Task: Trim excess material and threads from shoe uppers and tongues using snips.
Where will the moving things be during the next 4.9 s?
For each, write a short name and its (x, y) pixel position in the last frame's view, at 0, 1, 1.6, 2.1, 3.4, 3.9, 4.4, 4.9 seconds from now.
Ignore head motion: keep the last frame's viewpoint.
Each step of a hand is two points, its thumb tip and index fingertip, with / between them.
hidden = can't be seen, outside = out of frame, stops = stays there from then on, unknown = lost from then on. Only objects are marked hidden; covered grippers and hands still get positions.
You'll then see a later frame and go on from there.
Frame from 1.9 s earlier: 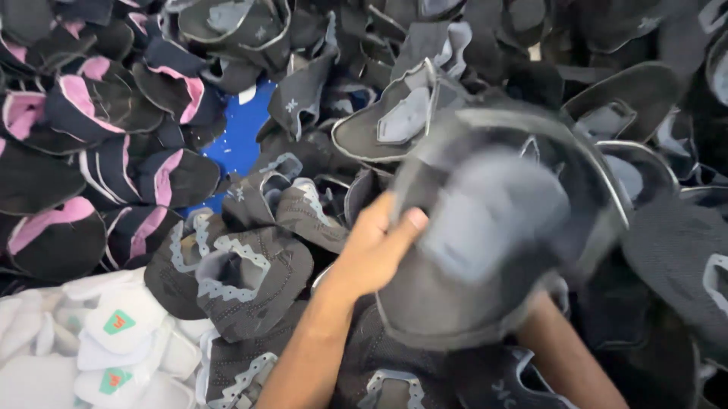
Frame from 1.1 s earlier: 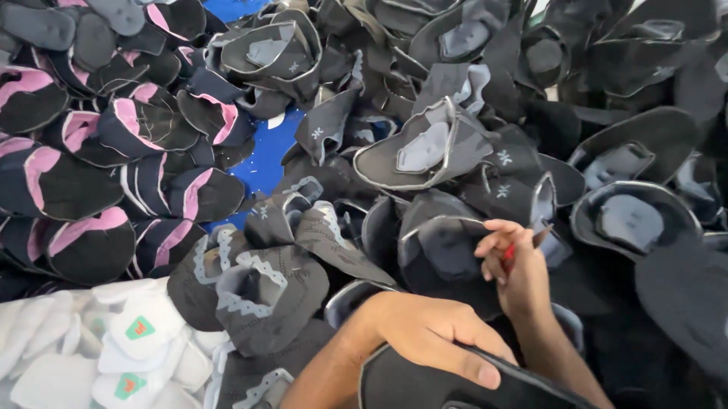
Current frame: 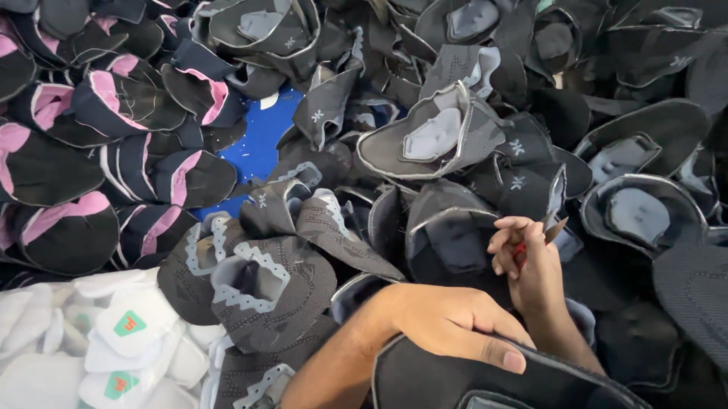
red-handled thread snips: (535, 242) hidden (590, 253) (639, 205) (554, 277) (492, 244) (494, 247) (517, 239)
black shoe upper with grey tongue: (489, 378) (510, 167) hidden hidden hidden hidden hidden hidden
black shoe upper with grey tongue: hidden hidden hidden hidden (437, 168) (435, 168) (437, 168) (412, 155)
left hand: (513, 364)/(524, 366) (432, 183)/(445, 151) (451, 193)/(450, 172) (455, 204)/(454, 187) (419, 182)/(425, 176) (408, 179)/(411, 170) (408, 181)/(410, 171) (393, 174)/(391, 163)
right hand: (541, 221)/(503, 226) (543, 220)/(506, 221) (553, 237)/(536, 236) (607, 182)/(608, 185) (600, 279)/(545, 255) (507, 239)/(478, 254) (512, 241)/(484, 258) (527, 236)/(503, 256)

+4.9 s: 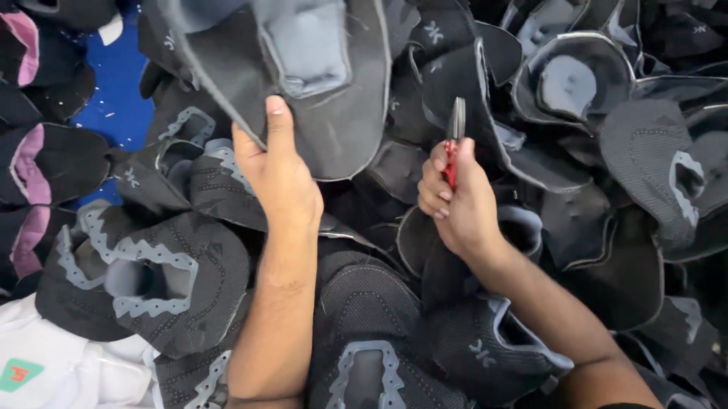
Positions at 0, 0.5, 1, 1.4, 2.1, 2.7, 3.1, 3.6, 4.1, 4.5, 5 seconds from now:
red-handled thread snips: (454, 145) (526, 158) (473, 175) (478, 158) (426, 160) (415, 170) (465, 143) (423, 161) (452, 157) (423, 164) (420, 166)
black shoe upper with grey tongue: (296, 68) (410, 107) (379, 106) (372, 114) (393, 115) (404, 122) (395, 125) (388, 120) (382, 130) (401, 120) (402, 120)
left hand: (278, 103)/(272, 87) (366, 181)/(381, 116) (357, 138)/(352, 140) (321, 111)/(317, 80) (358, 133)/(371, 139) (363, 133)/(378, 142) (341, 126)/(361, 127) (334, 120)/(353, 119) (325, 118)/(354, 115) (363, 140)/(366, 122) (366, 142)/(369, 129)
right hand: (464, 138)/(441, 170) (477, 151)/(472, 123) (436, 174)/(429, 149) (442, 163)/(431, 140) (417, 175)/(432, 166) (410, 182)/(426, 173) (460, 166)/(455, 169) (417, 175)/(432, 174) (441, 170)/(444, 175) (414, 175)/(433, 166) (409, 178)/(429, 169)

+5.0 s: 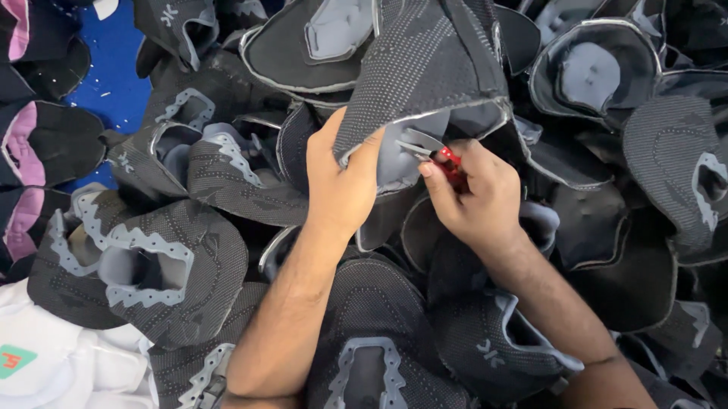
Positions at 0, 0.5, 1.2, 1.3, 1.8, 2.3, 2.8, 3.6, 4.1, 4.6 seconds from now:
red-handled thread snips: (436, 153) (436, 155) (436, 154) (430, 155) (435, 157) (471, 164) (485, 183) (455, 139) (444, 146) (467, 138)
black shoe upper with grey tongue: (421, 102) (421, 104) (391, 97) (402, 104) (410, 103) (410, 106) (405, 91) (357, 84) (364, 82) (369, 93)
left hand: (381, 125)/(384, 110) (383, 128)/(384, 108) (334, 92)/(359, 86) (346, 99)/(366, 100) (352, 104)/(375, 111) (386, 116)/(391, 97) (390, 116)/(374, 81) (351, 108)/(326, 77) (362, 112)/(335, 78) (363, 112)/(334, 69)
right hand: (424, 166)/(446, 157) (427, 165)/(447, 158) (433, 168)/(446, 165) (426, 170)/(442, 168) (446, 168)/(455, 165) (434, 164)/(439, 157) (463, 151)/(470, 138) (454, 150)/(464, 147) (433, 158)/(453, 151) (457, 152)/(459, 162)

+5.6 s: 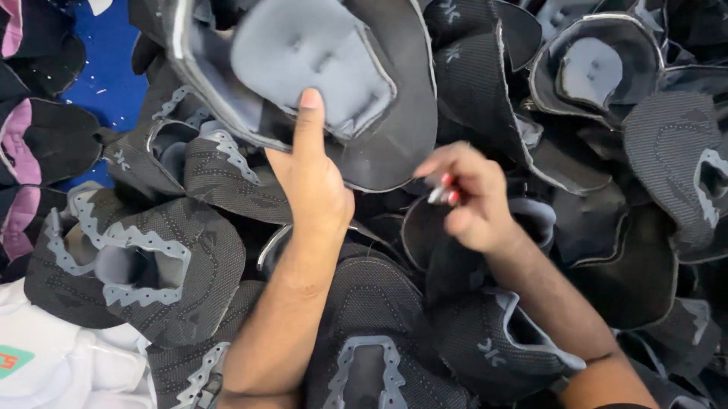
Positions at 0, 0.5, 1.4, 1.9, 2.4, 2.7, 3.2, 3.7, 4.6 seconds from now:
red-handled thread snips: (445, 191) (432, 155) (429, 151) (430, 158) (476, 152) (514, 146) (502, 148) (513, 151) (531, 142)
black shoe upper with grey tongue: (313, 74) (355, 79) (372, 78) (344, 80) (371, 81) (370, 86) (431, 91) (445, 91) (453, 83)
left hand: (317, 101)/(290, 62) (365, 122)/(329, 87) (369, 125)/(358, 87) (342, 116)/(332, 80) (359, 124)/(338, 88) (360, 127)/(341, 85) (349, 114)/(409, 98) (462, 166)/(417, 86) (458, 173)/(442, 101)
right hand: (421, 220)/(419, 193) (422, 166)/(442, 156) (426, 168)/(439, 167) (422, 170)/(441, 160) (459, 161)/(452, 166) (472, 157)/(475, 131) (458, 147)/(462, 132) (477, 140)/(478, 145) (488, 139)/(497, 122)

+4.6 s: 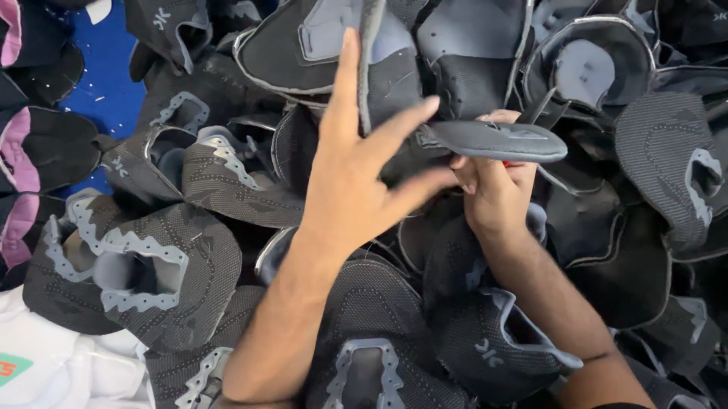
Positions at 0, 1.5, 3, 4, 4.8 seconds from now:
red-handled thread snips: (521, 142) (534, 136) (448, 150) (461, 150) (433, 156)
black shoe upper with grey tongue: (444, 85) (438, 99) (347, 90) (305, 93) (327, 90)
left hand: (448, 172)/(430, 101) (397, 140)/(339, 57) (399, 141)/(383, 106) (372, 134)/(346, 102) (363, 136)/(356, 90)
right hand: (478, 139)/(488, 123) (499, 132)/(509, 97) (434, 160)/(454, 161) (446, 163)/(452, 173) (414, 170)/(442, 151)

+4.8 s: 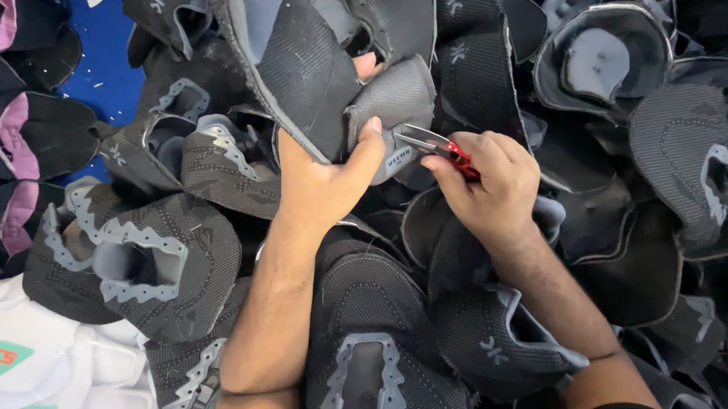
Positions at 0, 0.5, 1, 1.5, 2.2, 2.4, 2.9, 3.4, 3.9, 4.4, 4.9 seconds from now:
red-handled thread snips: (444, 149) (443, 149) (440, 151) (443, 162) (439, 173) (443, 160) (443, 159) (448, 156) (496, 159) (529, 138) (564, 157)
black shoe upper with grey tongue: (336, 77) (341, 77) (351, 78) (358, 88) (370, 94) (375, 93) (287, 80) (309, 84) (314, 79) (405, 81) (464, 83)
left hand: (372, 126)/(366, 78) (378, 128)/(372, 81) (379, 129)/(377, 79) (376, 119)/(375, 84) (382, 124)/(388, 83) (388, 125)/(392, 91) (341, 100)/(328, 68) (361, 106)/(351, 76) (364, 106)/(353, 72) (424, 146)/(423, 107) (426, 165)/(430, 106)
right hand: (424, 162)/(454, 143) (424, 163)/(451, 146) (424, 160)/(451, 143) (423, 175)/(455, 165) (425, 193)/(446, 180) (427, 174)/(459, 169) (427, 175)/(449, 167) (461, 167)/(473, 163) (482, 160)/(485, 164) (497, 148)/(512, 116) (520, 143)/(520, 121)

